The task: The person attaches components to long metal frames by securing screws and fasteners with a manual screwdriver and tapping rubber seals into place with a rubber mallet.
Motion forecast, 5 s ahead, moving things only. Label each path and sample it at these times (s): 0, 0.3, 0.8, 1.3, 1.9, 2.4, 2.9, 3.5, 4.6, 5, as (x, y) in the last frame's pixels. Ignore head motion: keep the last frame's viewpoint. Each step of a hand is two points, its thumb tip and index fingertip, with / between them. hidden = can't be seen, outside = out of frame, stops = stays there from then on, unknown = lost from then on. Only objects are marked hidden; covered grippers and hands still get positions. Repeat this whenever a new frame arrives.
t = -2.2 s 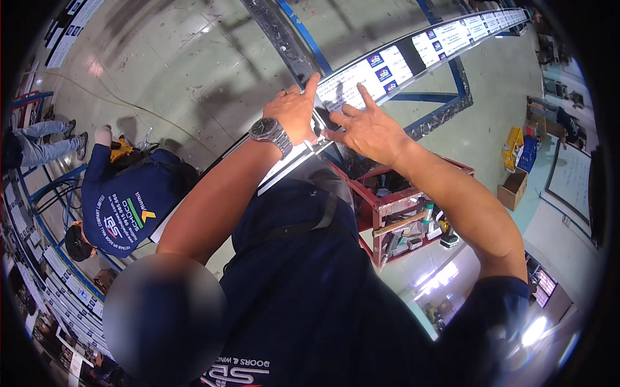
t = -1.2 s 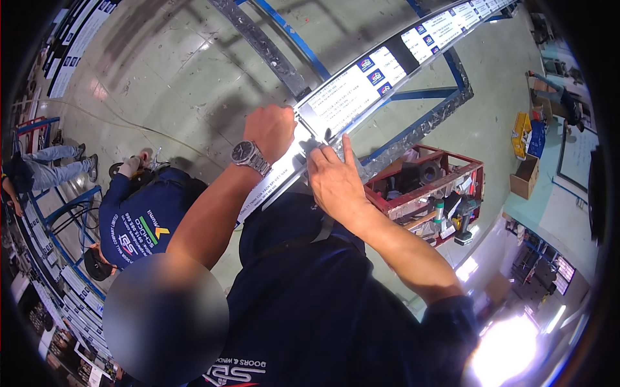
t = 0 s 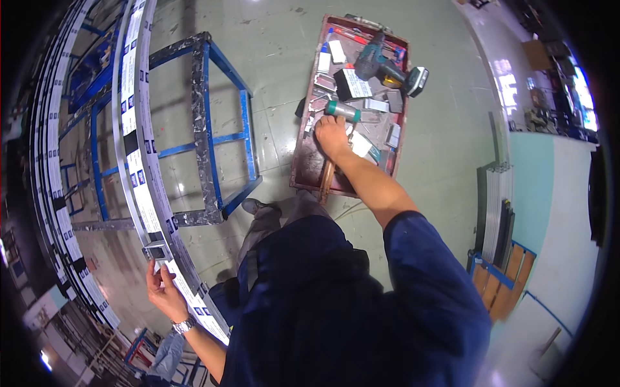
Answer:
short aluminium profile section: (155, 252) (155, 252) (151, 256) (164, 239) (164, 242) (166, 242) (162, 243) (160, 246) (160, 250) (163, 237)
small white spacer block: hidden hidden (242, 192) (158, 249) (160, 247) (164, 244) (161, 247) hidden hidden hidden
small metal clamp bracket: hidden hidden hidden hidden hidden hidden hidden hidden (311, 134) (184, 230)
left hand: (163, 268)/(154, 261) (174, 289)/(167, 284) (155, 271)/(142, 268) (153, 251)/(155, 252) (153, 252)/(156, 249) (153, 250)/(156, 247) (153, 253)/(155, 249) (158, 247)/(159, 249) (154, 252)/(153, 256) (156, 244)/(155, 246)
right hand: (323, 132)/(323, 127) (323, 131)/(322, 129) (244, 199)/(244, 192) (160, 251)/(157, 245) (162, 248)/(158, 245) (165, 243)/(160, 241) (159, 247)/(157, 241) (162, 260)/(158, 242) (318, 123)/(318, 131) (184, 233)/(183, 227)

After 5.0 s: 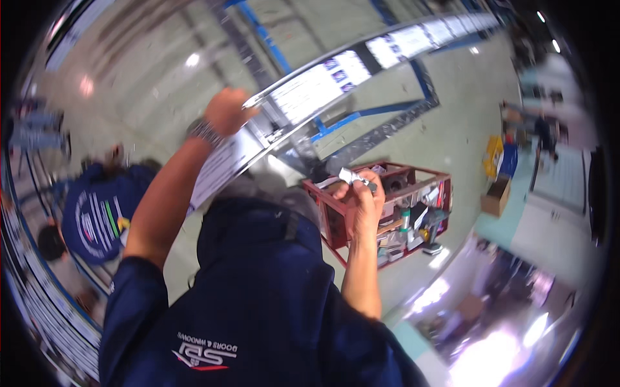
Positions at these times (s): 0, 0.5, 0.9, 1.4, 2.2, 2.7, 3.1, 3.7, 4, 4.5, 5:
short aluminium profile section: (266, 118) (263, 121) (262, 122) (261, 121) (251, 112) (247, 120) (255, 123) (260, 123) (262, 120) (267, 118) (271, 123)
small metal clamp bracket: (356, 179) (276, 137) (276, 136) (285, 133) (281, 133) (279, 134) (279, 134) hidden hidden hidden hidden
left hand: (253, 110)/(244, 107) (255, 111)/(250, 106) (255, 112)/(250, 109) (255, 114)/(249, 112) (247, 111)/(245, 109) (192, 153)/(187, 135) (232, 174)/(219, 153) (211, 177)/(201, 160) (158, 236)/(154, 231) (131, 239)/(130, 239) (130, 241)/(132, 240)
right hand: (355, 181)/(357, 176) (270, 146)/(278, 137) (272, 145)/(283, 144) (273, 149)/(282, 147) (245, 111)/(271, 80) (321, 112)/(331, 104) (274, 103)/(271, 110) (289, 123)/(281, 113) (306, 110)/(303, 99) (263, 113)/(295, 93) (268, 118)/(290, 110)

